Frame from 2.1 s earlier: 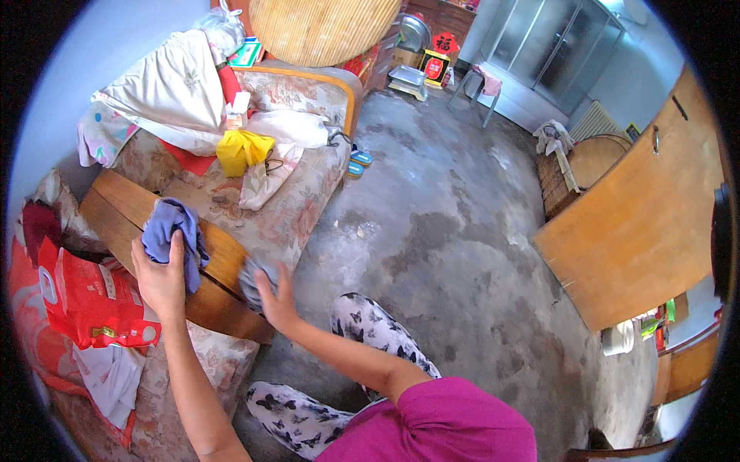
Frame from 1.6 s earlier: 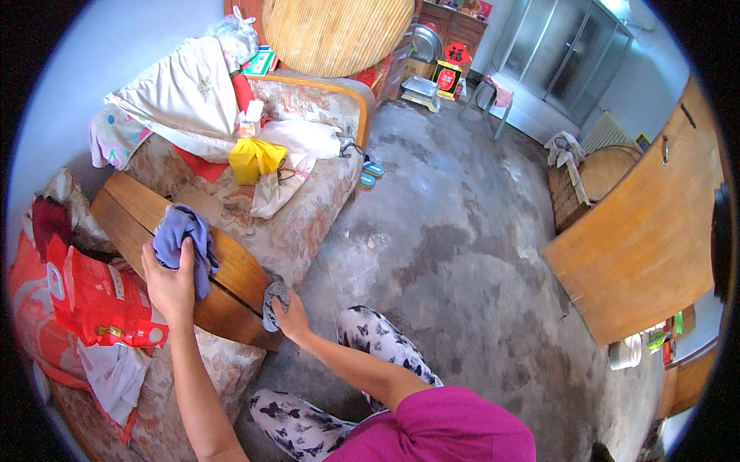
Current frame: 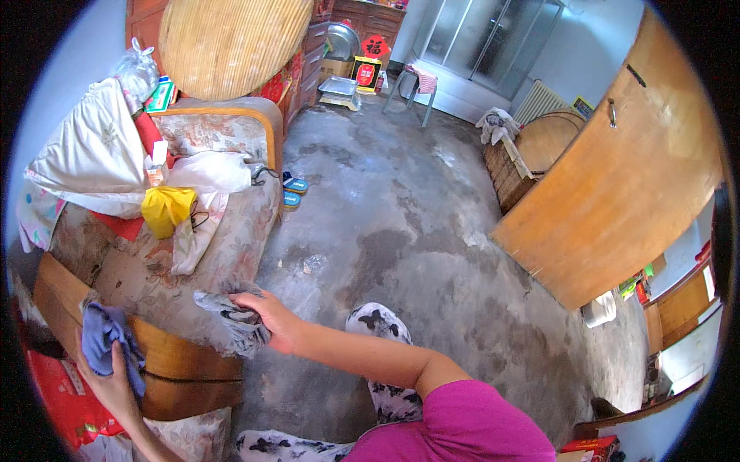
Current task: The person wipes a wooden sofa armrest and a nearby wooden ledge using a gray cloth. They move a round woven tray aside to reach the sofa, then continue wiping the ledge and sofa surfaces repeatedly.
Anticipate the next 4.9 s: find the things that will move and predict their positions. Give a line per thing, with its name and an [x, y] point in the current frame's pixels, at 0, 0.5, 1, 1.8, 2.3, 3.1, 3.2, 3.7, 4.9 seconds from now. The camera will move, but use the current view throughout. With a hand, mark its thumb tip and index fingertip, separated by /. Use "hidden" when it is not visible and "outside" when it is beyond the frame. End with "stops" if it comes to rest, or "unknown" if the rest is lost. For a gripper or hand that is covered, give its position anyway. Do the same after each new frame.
gray cloth: [237, 322] [278, 275] [279, 250] [316, 149] [267, 110] [273, 115] [277, 115] [274, 116] [275, 106]
blue cloth: [111, 341] [94, 375] [82, 408] [97, 427] [102, 416] [74, 289] stops
right hand: [231, 295]/[223, 301] [279, 261]/[265, 267] [285, 235]/[272, 241] [318, 142]/[315, 140] [261, 116]/[270, 100] [268, 122]/[274, 107] [267, 125]/[272, 109] [266, 127]/[273, 108] [274, 110]/[278, 100]

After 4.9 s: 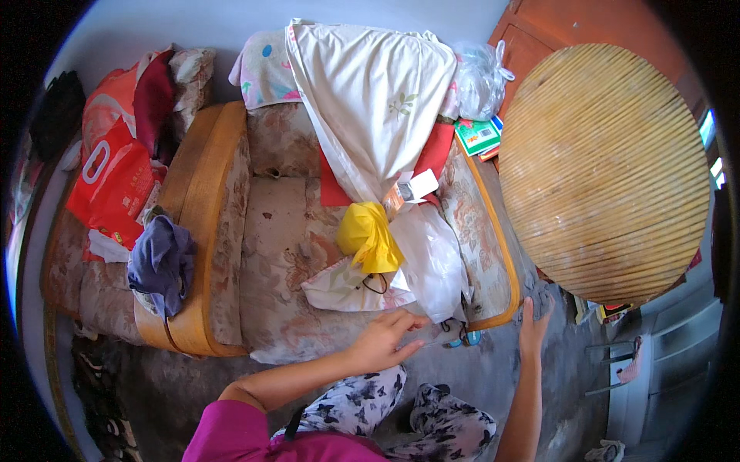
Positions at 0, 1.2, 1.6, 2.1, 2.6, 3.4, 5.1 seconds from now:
gray cloth: [535, 293] [519, 286] [520, 289] [520, 290] [517, 288] [519, 286] [585, 344]
left hand: [422, 344]/[424, 324] [412, 302]/[414, 287] [434, 331]/[446, 315] [438, 376]/[453, 360] [432, 385]/[447, 369] [405, 375]/[420, 365] [511, 364]/[544, 331]
right hand: [531, 299]/[544, 289] [510, 291]/[531, 285] [511, 294]/[531, 287] [512, 292]/[531, 287] [509, 290]/[529, 287] [510, 289]/[530, 286] [591, 341]/[593, 330]

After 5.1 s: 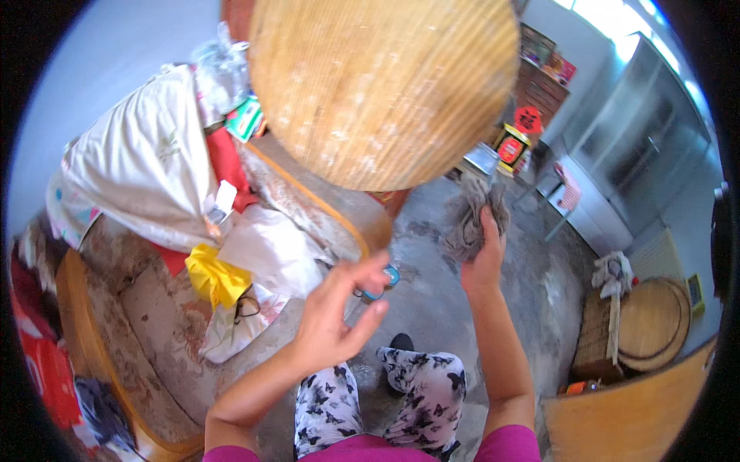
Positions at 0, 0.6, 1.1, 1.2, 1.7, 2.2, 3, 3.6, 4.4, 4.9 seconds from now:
gray cloth: [475, 217] [367, 297] [348, 338] [348, 343] [296, 382] [291, 364] [303, 373] [269, 397] [261, 391] [262, 396]
round woven tray: [384, 69] [384, 69] [384, 69] [384, 69] [367, 49] [373, 61] [373, 61] [351, 45] [219, 113] [234, 127]
left hand: [381, 305]/[381, 254] [344, 315]/[355, 304] [333, 319]/[353, 311] [327, 326]/[349, 321] [272, 351]/[309, 357] [253, 346]/[291, 340] [272, 350]/[308, 356] [261, 383]/[261, 375] [256, 378]/[256, 380] [257, 381]/[256, 385]
right hand: [479, 211]/[475, 198] [369, 301]/[372, 272] [350, 341]/[345, 301] [358, 319]/[359, 285] [433, 134]/[448, 126] [364, 294]/[371, 254] [444, 163]/[461, 143] [437, 137]/[457, 121] [372, 95]/[378, 77] [388, 89]/[395, 71]

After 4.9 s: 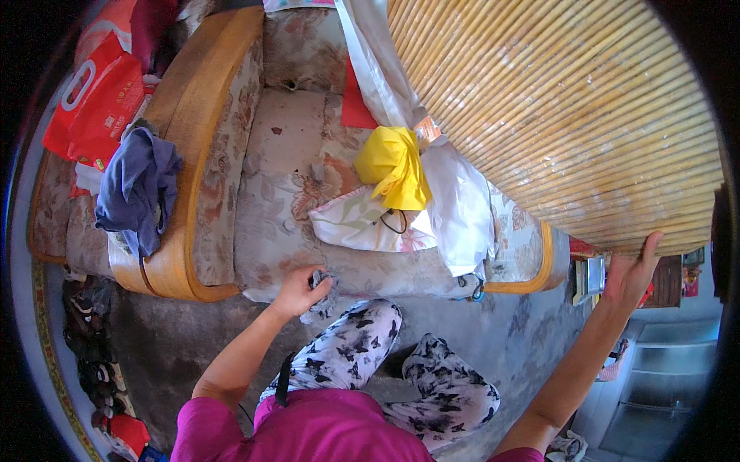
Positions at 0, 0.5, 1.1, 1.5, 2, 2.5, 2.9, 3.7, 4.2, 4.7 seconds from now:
gray cloth: [320, 296] [317, 296] [317, 297] [310, 295] [358, 286] [592, 294] [597, 272] [526, 120] [541, 188] [546, 263]
round woven tray: [555, 104] [535, 115] [522, 104] [527, 107] [552, 127] [552, 127] [549, 129] [501, 84] [526, 105] [525, 108]
left hand: [331, 281]/[323, 281] [329, 282]/[321, 281] [329, 280]/[322, 283] [319, 277]/[314, 277] [343, 255]/[346, 260] [467, 266]/[486, 221] [491, 203]/[522, 159] [428, 203]/[441, 154] [446, 208]/[465, 164] [458, 208]/[476, 165]
right hand: [659, 231]/[660, 214] [618, 214]/[622, 201] [596, 179]/[591, 171] [585, 167]/[580, 164] [455, 308]/[488, 257] [583, 291]/[602, 287] [591, 269]/[607, 262] [524, 135]/[538, 113] [530, 132]/[533, 120] [541, 290]/[554, 274]

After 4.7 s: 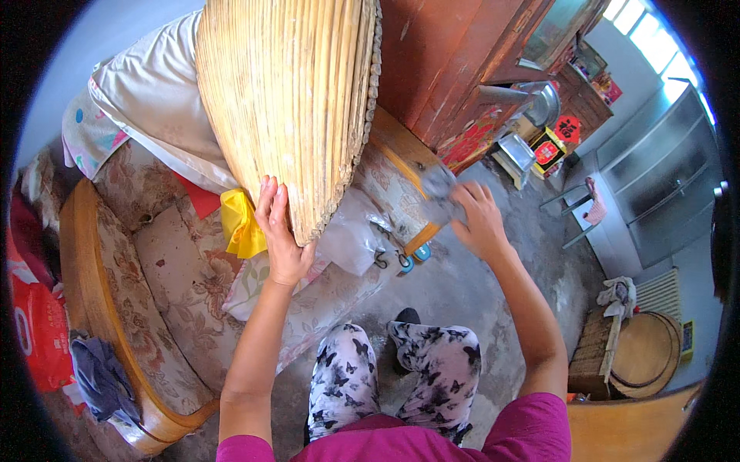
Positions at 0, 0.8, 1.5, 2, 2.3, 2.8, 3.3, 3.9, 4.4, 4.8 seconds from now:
gray cloth: [438, 193] [384, 143] [368, 110] [362, 119] [433, 219] [431, 176] [465, 222] [471, 208] [448, 210] [442, 218]
round woven tray: [289, 98] [290, 98] [273, 97] [297, 110] [314, 103] [332, 120] stops
left hand: [310, 222]/[282, 183] [305, 224]/[286, 185] [294, 229]/[272, 191] [303, 226]/[283, 188] [320, 213]/[307, 175] [349, 219]/[347, 183] [352, 294]/[361, 276] [339, 286]/[340, 270] stops
right hand: [454, 218]/[453, 196] [402, 160]/[396, 138] [384, 136]/[376, 106] [367, 133]/[358, 113] [454, 238]/[443, 223] [441, 205]/[442, 184] [459, 230]/[465, 220] [461, 206]/[474, 194] [438, 228]/[445, 219] [441, 227]/[451, 221]

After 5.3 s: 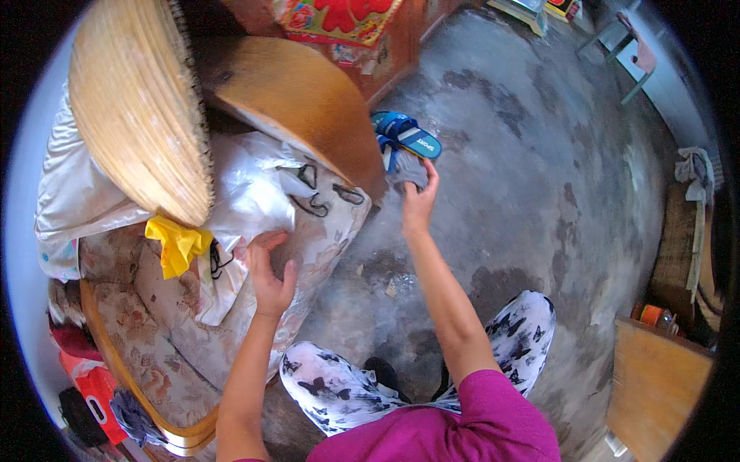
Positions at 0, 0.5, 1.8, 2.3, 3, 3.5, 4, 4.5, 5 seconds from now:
gray cloth: [405, 171] [387, 174] [404, 202] [389, 187] [398, 165] [282, 60] [369, 116] [399, 152] [419, 245]
left hand: [293, 260]/[283, 239] [296, 259]/[286, 236] [294, 265]/[280, 240] [294, 267]/[277, 244] [298, 262]/[285, 239] [307, 257]/[293, 235] [309, 255]/[295, 235] [310, 257]/[295, 236] [320, 249]/[304, 229]
right hand: [406, 177]/[423, 162] [376, 185]/[389, 176] [410, 192]/[416, 181] [389, 177]/[394, 176] [397, 153]/[404, 147] [285, 53]/[292, 34] [373, 154]/[364, 125] [403, 150]/[415, 124] [420, 221]/[428, 209]

